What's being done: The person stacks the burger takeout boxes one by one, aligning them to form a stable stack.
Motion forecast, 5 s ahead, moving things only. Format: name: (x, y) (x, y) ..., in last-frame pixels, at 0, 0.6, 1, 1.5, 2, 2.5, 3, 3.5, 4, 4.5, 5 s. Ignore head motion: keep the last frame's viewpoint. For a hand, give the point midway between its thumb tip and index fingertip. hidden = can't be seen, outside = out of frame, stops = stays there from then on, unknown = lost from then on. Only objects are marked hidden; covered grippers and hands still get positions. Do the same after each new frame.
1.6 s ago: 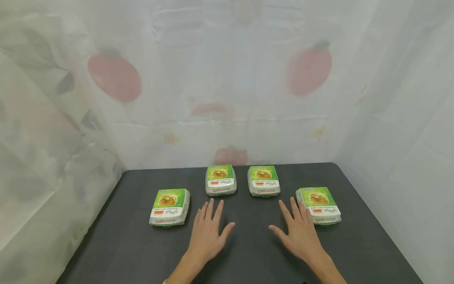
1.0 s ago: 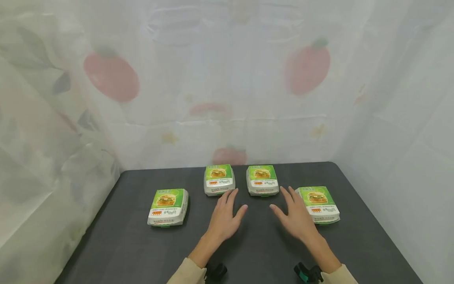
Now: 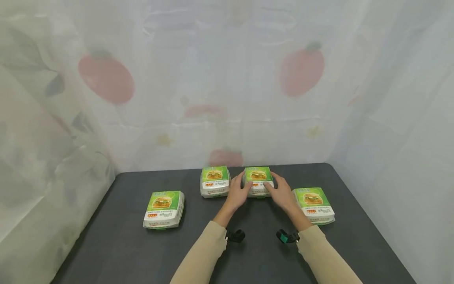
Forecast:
green and white burger box: (258, 181) (258, 184) (258, 182) (249, 188) (242, 204) (243, 213) (245, 222) (246, 227) stops
left hand: (244, 177) (245, 180) (245, 178) (233, 187) (226, 203) (228, 211) (229, 220) stops
right hand: (263, 177) (263, 182) (264, 180) (255, 187) (250, 201) (251, 209) (253, 217) (254, 222) (273, 214) (304, 198) (320, 195)

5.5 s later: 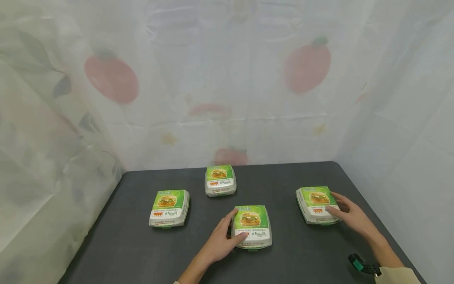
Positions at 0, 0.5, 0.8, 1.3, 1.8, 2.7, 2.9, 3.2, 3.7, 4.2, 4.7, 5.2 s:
green and white burger box: (319, 205) (317, 206) (314, 204) (301, 201) (285, 202) (271, 208) (270, 208) (270, 209) (269, 209) (259, 209) (252, 214) (253, 216)
left hand: (237, 221) (237, 221) (238, 221) (238, 221) (238, 221) (237, 221) (236, 220) (242, 217) (253, 214) (242, 211) (234, 216) (233, 218)
right hand: (326, 201) (325, 202) (322, 200) (309, 196) (293, 197) (277, 202) (277, 201) (277, 202) (277, 203) (269, 208) (262, 214) (262, 216)

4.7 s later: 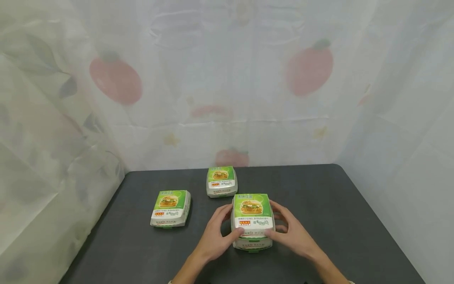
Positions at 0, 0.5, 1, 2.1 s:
left hand: (234, 217) (234, 219) (233, 218) (209, 182)

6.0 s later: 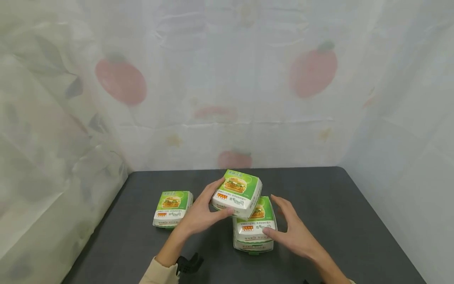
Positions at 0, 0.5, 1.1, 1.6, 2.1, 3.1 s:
green and white burger box: (237, 193) (242, 196) (253, 200) (256, 203) stops
left hand: (223, 195) (228, 198) (236, 203) (236, 205) (236, 203) (207, 200)
right hand: (262, 212) (255, 205) (265, 202) (270, 204) stops

